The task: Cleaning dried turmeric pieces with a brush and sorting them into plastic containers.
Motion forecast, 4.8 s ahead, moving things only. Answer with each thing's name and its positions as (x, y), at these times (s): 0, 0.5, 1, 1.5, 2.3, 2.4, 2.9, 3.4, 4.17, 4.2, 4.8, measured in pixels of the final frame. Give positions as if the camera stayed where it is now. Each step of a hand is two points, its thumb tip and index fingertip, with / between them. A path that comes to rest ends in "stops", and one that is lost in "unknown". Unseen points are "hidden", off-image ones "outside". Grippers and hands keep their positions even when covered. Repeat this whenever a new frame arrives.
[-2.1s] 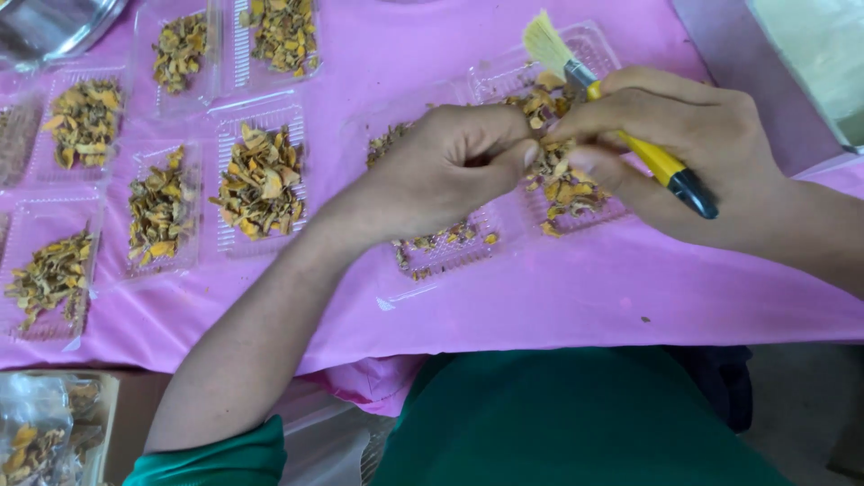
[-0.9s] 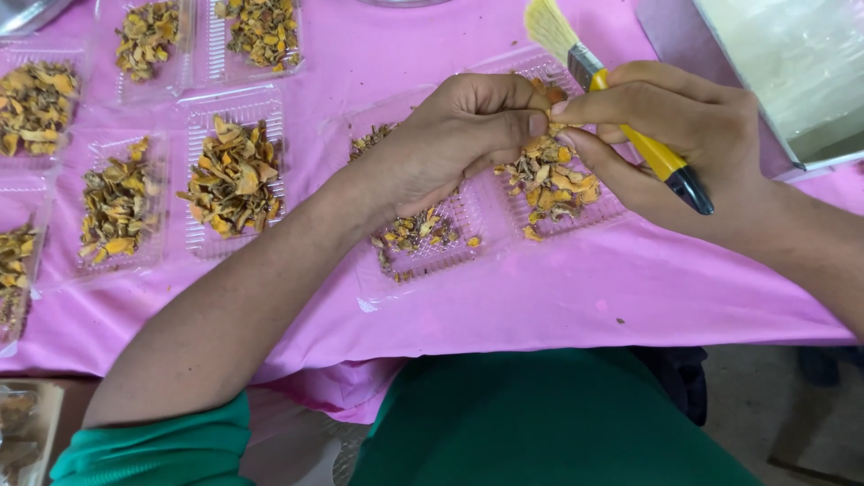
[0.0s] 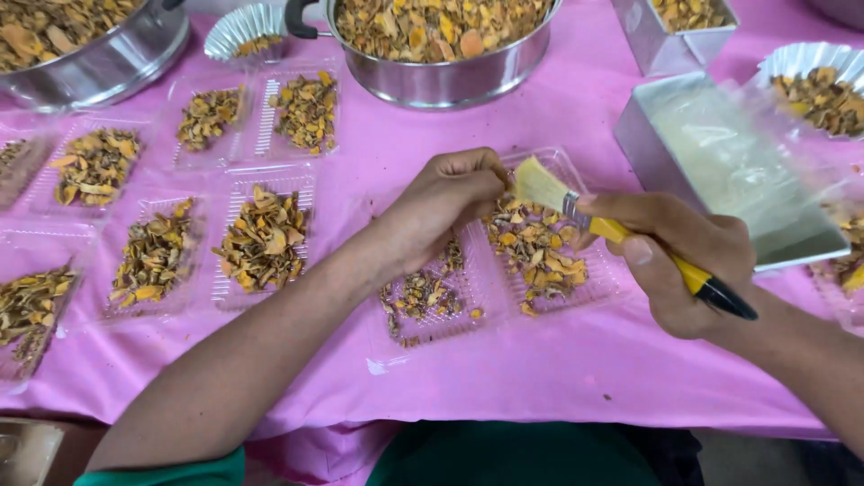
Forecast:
yellow-handled paintbrush: (629, 239) (619, 231) (561, 237) (558, 178) (533, 157) (538, 158) (558, 174) (543, 195) (529, 207) (529, 209) (506, 228)
left hand: (506, 189)/(504, 193) (517, 233)/(492, 227) (434, 207)/(446, 168) (433, 163)/(443, 138) (434, 205)/(440, 196) (430, 203)/(437, 197) (427, 200)/(444, 198) (443, 213)/(450, 218) (438, 213)/(436, 223) (436, 214)/(435, 223) (435, 208)/(437, 194)
right hand: (630, 241)/(589, 210) (609, 226)/(577, 206) (544, 249)/(509, 209) (547, 199)/(527, 182) (518, 158)/(509, 122) (521, 161)/(506, 124) (535, 176)/(524, 141) (528, 194)/(505, 165) (520, 209)/(489, 179) (522, 209)/(490, 180) (494, 233)/(467, 200)

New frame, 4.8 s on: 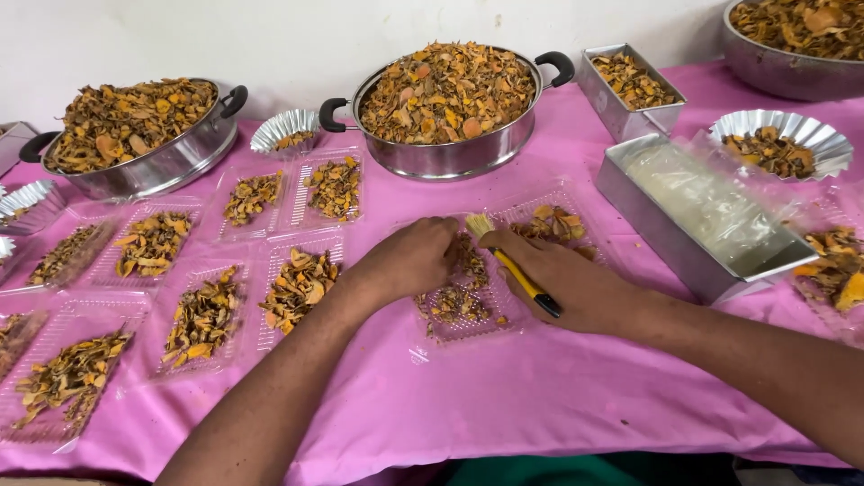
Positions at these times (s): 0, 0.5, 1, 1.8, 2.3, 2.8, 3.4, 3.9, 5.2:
yellow-handled paintbrush: (514, 269) (528, 250) (539, 234) (531, 249) (538, 237) (552, 250) (596, 251) (576, 264) (570, 238)
left hand: (450, 260)/(450, 249) (430, 254)/(447, 232) (463, 256)/(470, 246) (470, 255)/(475, 253) (490, 231)/(490, 247) (507, 248)/(506, 263) (487, 215)/(490, 221) (493, 223)/(502, 229) (498, 228)/(507, 232)
right hand: (504, 273)/(479, 247) (513, 252)/(489, 220) (528, 243)/(508, 215) (519, 256)/(493, 235) (518, 242)/(494, 225) (518, 249)/(505, 244) (562, 233)/(538, 220) (547, 258)/(531, 256) (536, 231)/(532, 212)

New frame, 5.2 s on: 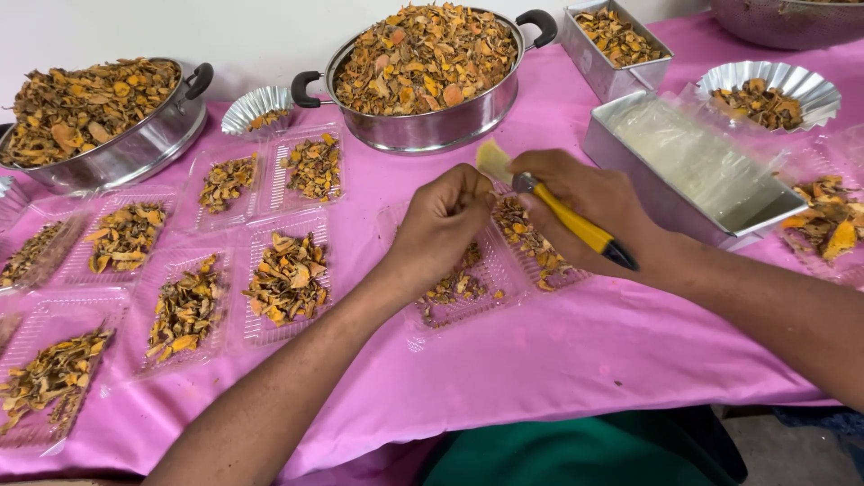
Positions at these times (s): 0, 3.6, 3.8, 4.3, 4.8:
yellow-handled paintbrush: (558, 208) (656, 21) (625, 77) (515, 229) (515, 226)
left hand: (485, 202)/(494, 206) (524, 406)/(535, 391) (501, 299)/(473, 318) (461, 257)/(439, 234) (438, 253)/(445, 238)
right hand: (523, 202)/(518, 183) (704, 46)/(624, 54) (554, 91)/(532, 87) (508, 242)/(479, 228) (504, 240)/(485, 214)

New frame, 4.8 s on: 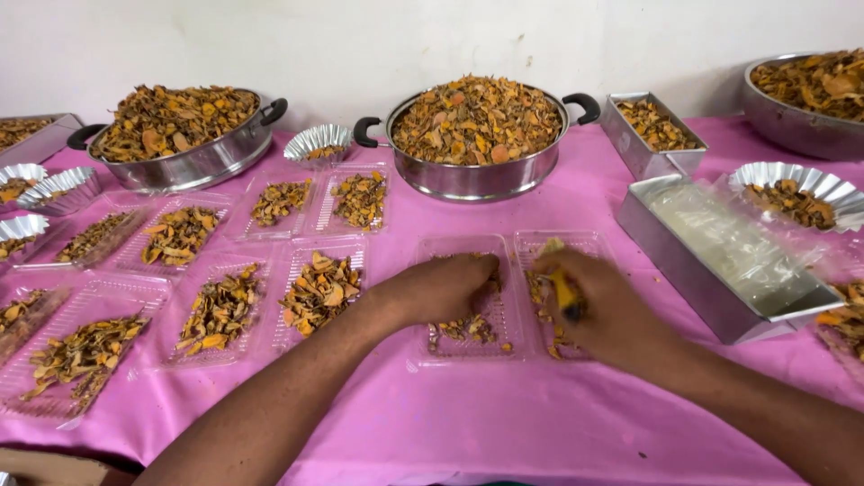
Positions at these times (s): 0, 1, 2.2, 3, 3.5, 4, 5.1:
yellow-handled paintbrush: (563, 283) (614, 242) (597, 261) (595, 270) stops
left hand: (483, 297)/(489, 285) (426, 271)/(455, 253) (452, 276)/(470, 276) (458, 341)/(440, 317) (490, 341)/(465, 330) (465, 334)/(471, 334) (499, 312)/(496, 307)
right hand: (550, 294)/(534, 268) (591, 251)/(589, 231) (587, 266)/(572, 254) (587, 273)/(570, 265) stops

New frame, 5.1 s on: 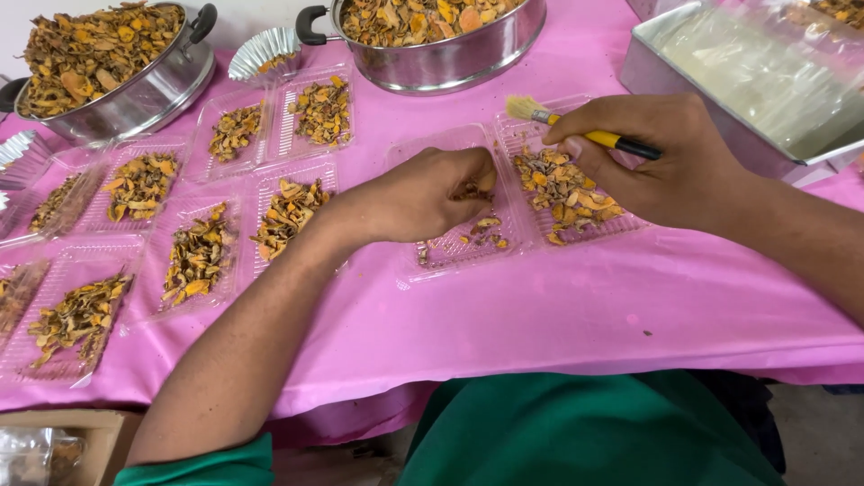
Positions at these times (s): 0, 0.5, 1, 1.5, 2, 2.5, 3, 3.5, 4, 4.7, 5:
yellow-handled paintbrush: (585, 130) (582, 135) (570, 150) (566, 166) (628, 134) (635, 138) (563, 145) (577, 153) (617, 141) (626, 130) (618, 138)
small dried turmeric piece: hidden hidden (509, 189) (528, 193) (494, 155) (492, 153) (520, 177) (518, 159) (495, 136) hidden hidden
left hand: (483, 205)/(478, 200) (471, 213)/(461, 229) (484, 192)/(484, 204) (521, 198)/(509, 209) (489, 180)/(498, 178) (488, 170)/(499, 173) (511, 186)/(514, 189) (507, 170)/(506, 185) (494, 135)/(474, 162) (406, 195)/(392, 199) (404, 216)/(399, 215)
right hand: (569, 141)/(553, 137) (581, 143)/(553, 148) (548, 185)/(542, 170) (543, 192)/(536, 192) (607, 119)/(585, 124) (616, 124)/(588, 128) (547, 182)/(531, 162) (556, 164)/(545, 156) (603, 148)/(567, 127) (612, 118)/(584, 120) (607, 127)/(579, 131)

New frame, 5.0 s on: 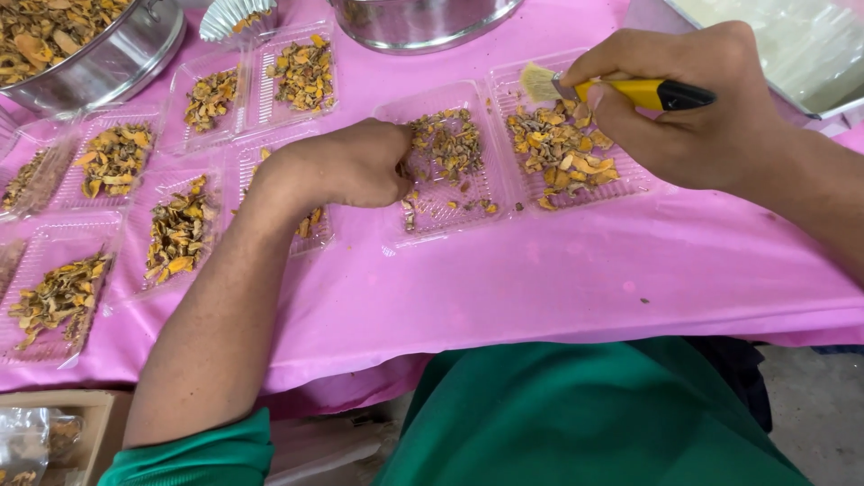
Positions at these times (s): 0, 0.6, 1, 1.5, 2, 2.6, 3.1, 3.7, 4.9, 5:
yellow-handled paintbrush: (617, 92) (615, 98) (595, 113) (638, 99) (591, 151) (581, 89) (576, 108) (672, 53) (603, 65) (620, 44)
small dried turmeric piece: hidden (438, 127) (461, 105) (474, 101) (464, 97) (490, 106) (521, 139) (478, 98) (508, 120) hidden
left hand: (388, 185)/(383, 184) (420, 143)/(426, 155) (473, 112)/(447, 124) (469, 98)/(460, 116) (454, 91)/(449, 105) (484, 101)/(466, 124) (507, 143)/(486, 159) (472, 102)/(461, 119) (496, 131)/(505, 135) (450, 107)/(459, 111)
right hand: (605, 79)/(574, 85) (603, 91)/(570, 97) (580, 102)/(555, 95) (608, 95)/(582, 78) (581, 137)/(558, 131) (555, 132)/(542, 103) (544, 110)/(544, 119) (664, 36)/(610, 56) (554, 90)/(573, 95) (561, 70)/(581, 81)

